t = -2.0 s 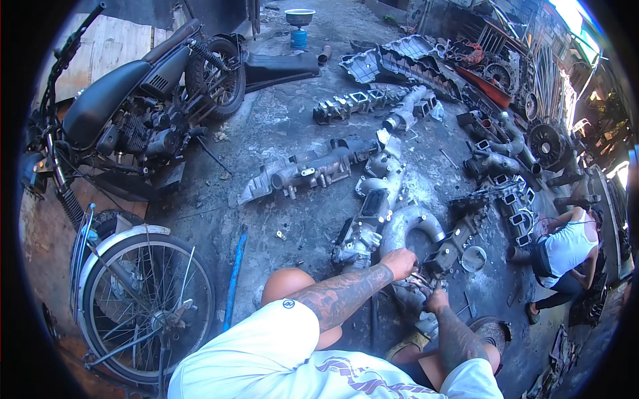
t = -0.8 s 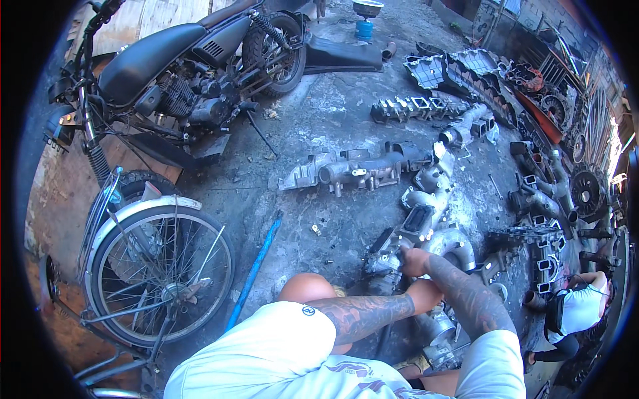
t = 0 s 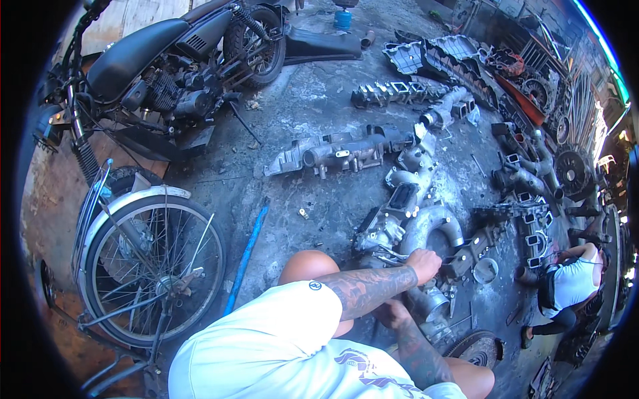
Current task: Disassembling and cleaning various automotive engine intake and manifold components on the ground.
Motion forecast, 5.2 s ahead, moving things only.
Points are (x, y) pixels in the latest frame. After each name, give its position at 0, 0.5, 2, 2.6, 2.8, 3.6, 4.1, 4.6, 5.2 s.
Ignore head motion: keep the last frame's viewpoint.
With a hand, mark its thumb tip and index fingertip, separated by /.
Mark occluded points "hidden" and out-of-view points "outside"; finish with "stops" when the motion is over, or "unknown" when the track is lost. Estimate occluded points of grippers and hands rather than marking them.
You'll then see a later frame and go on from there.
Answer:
silver locking pliers: hidden hidden (435, 293) (440, 246) (408, 246) (394, 254) (390, 257) (410, 295) (415, 283)
small dark metal pipe fitting: hidden hidden hidden hidden hidden hidden hidden (431, 268) (427, 254)
right hand: (385, 293)/(380, 290) (384, 269)/(374, 266) (439, 298)/(433, 291) (443, 236)/(445, 241) (401, 225)/(404, 228) (394, 286)/(386, 287) (382, 253)/(368, 254) (407, 307)/(402, 310) (415, 301)/(407, 299)

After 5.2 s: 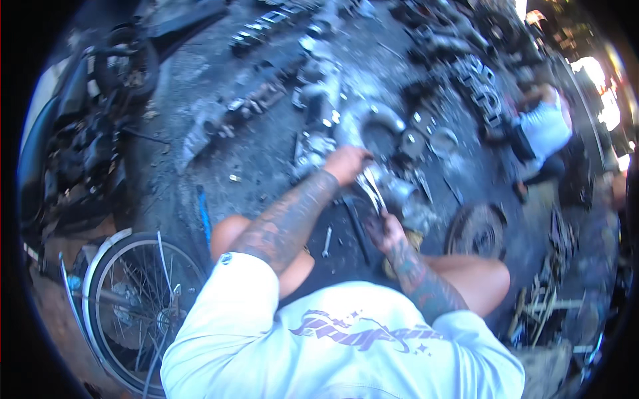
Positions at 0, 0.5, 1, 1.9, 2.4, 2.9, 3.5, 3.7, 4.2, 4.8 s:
silver locking pliers: (371, 190) (385, 174) hidden hidden (353, 198) (374, 177) (348, 142) (343, 157) (331, 197) (333, 194)
small dark metal pipe fitting: (365, 157) (367, 170) (364, 170) (358, 171) (361, 164) (350, 160) (352, 167) (351, 169) (348, 171) (349, 156)
left hand: (369, 165)/(369, 157) (369, 176)/(370, 167) (365, 184)/(370, 173) (363, 169)/(366, 160) (367, 166)/(365, 159) (361, 171)/(358, 160) (354, 182)/(357, 167) (352, 187)/(358, 168) (356, 180)/(346, 162) (338, 168)/(356, 152)
right hand: (383, 207)/(374, 209) (402, 164)/(394, 169) (287, 166)/(303, 166) (286, 187)/(276, 190) (352, 223)/(347, 233) (397, 176)/(397, 188) (336, 127)/(343, 122) (278, 169)/(288, 162) (413, 153)/(411, 151) (408, 181)/(407, 172)

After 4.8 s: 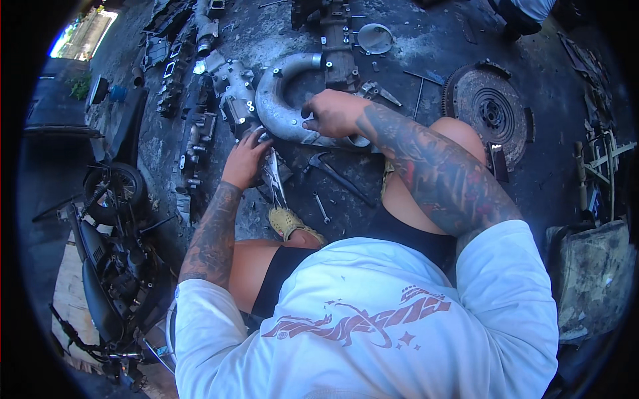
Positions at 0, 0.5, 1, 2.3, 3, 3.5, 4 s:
silver locking pliers: (273, 177) (265, 178) (290, 181) (268, 112) (254, 138) (301, 174) hidden
small dark metal pipe fitting: (262, 138) (259, 132) hidden hidden hidden hidden (235, 164)
left hand: (262, 153)/(265, 129) (250, 154)/(259, 142) (274, 166)/(277, 153) (263, 138)/(269, 134) (247, 160)/(247, 145) (290, 146)/(291, 152) (237, 182)/(226, 163)
right hand: (308, 124)/(309, 112) (302, 122)/(309, 112) (334, 118)/(334, 103) (318, 124)/(328, 114) (318, 125)/(326, 116) (306, 130)/(312, 119) (321, 127)/(324, 111)

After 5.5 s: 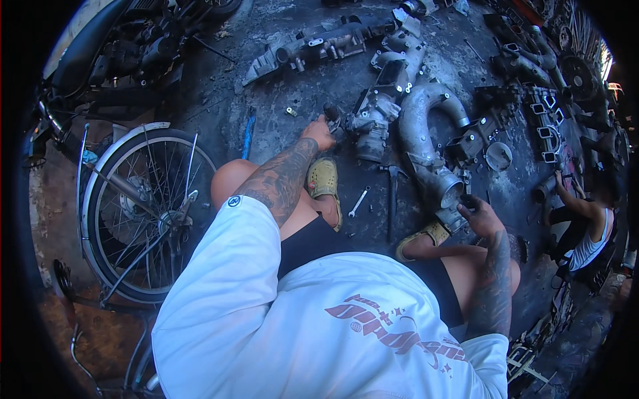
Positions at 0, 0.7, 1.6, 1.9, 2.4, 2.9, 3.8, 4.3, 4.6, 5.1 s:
silver locking pliers: hidden (320, 159) (340, 155) (353, 143) (367, 118) (317, 138) (315, 158) (315, 160) (322, 156) (342, 154)
small dark metal pipe fitting: (333, 120) (328, 127) (342, 114) (335, 111) (340, 117) (334, 121) (325, 129) (328, 133) (331, 136) (321, 124)
left hand: (329, 136)/(320, 117) (352, 130)/(326, 130) (340, 107)/(335, 111) (335, 102)/(331, 107) (338, 112)/(328, 102) (361, 152)/(336, 133) (334, 125)/(325, 120) (334, 123)/(318, 130) (327, 111)/(324, 130) (321, 118)/(322, 131)
right hand: (458, 206)/(462, 196) (307, 162)/(303, 168) (334, 174)/(332, 180) (360, 156)/(361, 157) (388, 109)/(389, 110) (313, 126)/(319, 124) (428, 180)/(425, 181) (327, 177)/(327, 177) (303, 169)/(297, 176) (336, 176)/(340, 185)

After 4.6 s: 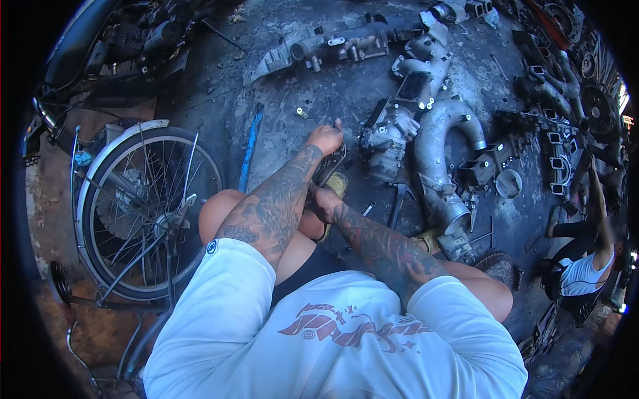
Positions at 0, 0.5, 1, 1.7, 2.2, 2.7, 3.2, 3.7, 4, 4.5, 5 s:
silver locking pliers: (329, 168) (349, 168) (364, 162) (365, 123) (330, 123) (332, 114) (322, 107) (299, 153) (300, 156) (313, 165) (325, 171)
small dark metal pipe fitting: (339, 148) (330, 132) (343, 143) (340, 139) (340, 152) (330, 144) (321, 137) (296, 133) (307, 140) (323, 151) (355, 142)
left hand: (338, 120)/(332, 139) (331, 126)/(330, 139) (333, 116)/(327, 113) (339, 132)/(330, 143) (344, 149)/(322, 147) (325, 145)/(335, 139) (310, 136)/(323, 126) (300, 135)/(301, 138) (306, 140)/(307, 143) (329, 143)/(322, 141) (359, 142)/(364, 131)
right hand: (306, 179)/(299, 184) (342, 193)/(344, 202) (369, 183)/(372, 175) (381, 101)/(380, 100) (342, 113)/(350, 109) (466, 206)/(465, 196) (444, 217)/(448, 203) (442, 222)/(447, 207) (421, 209)/(426, 195) (296, 176)/(296, 174) (315, 171)/(310, 178)

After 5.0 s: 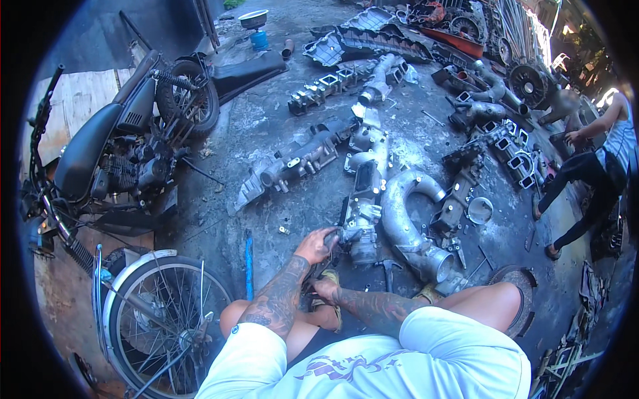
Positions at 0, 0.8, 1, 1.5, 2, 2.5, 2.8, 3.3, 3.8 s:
silver locking pliers: (316, 271) (336, 236) (343, 234) (318, 211) (315, 210) (297, 218) (297, 229) (296, 248) (302, 246)
small dark metal pipe fitting: (332, 239) (322, 241) (325, 247) (323, 239) (315, 243) (307, 248) (295, 252) (297, 254) (302, 251)
left hand: (334, 239)/(336, 228) (333, 250)/(323, 226) (335, 248)/(320, 236) (323, 219)/(315, 233) (302, 240)/(318, 217) (306, 235)/(303, 227) (297, 249)/(295, 251) (303, 259)/(296, 240) (313, 250)/(304, 224)
right hand: (308, 274)/(306, 281) (345, 232)/(355, 223) (358, 224)/(365, 210) (455, 244)/(453, 237) (451, 269)/(456, 258) (443, 268)/(445, 258) (437, 266)/(440, 255) (432, 266)/(434, 257) (432, 270)/(436, 262)

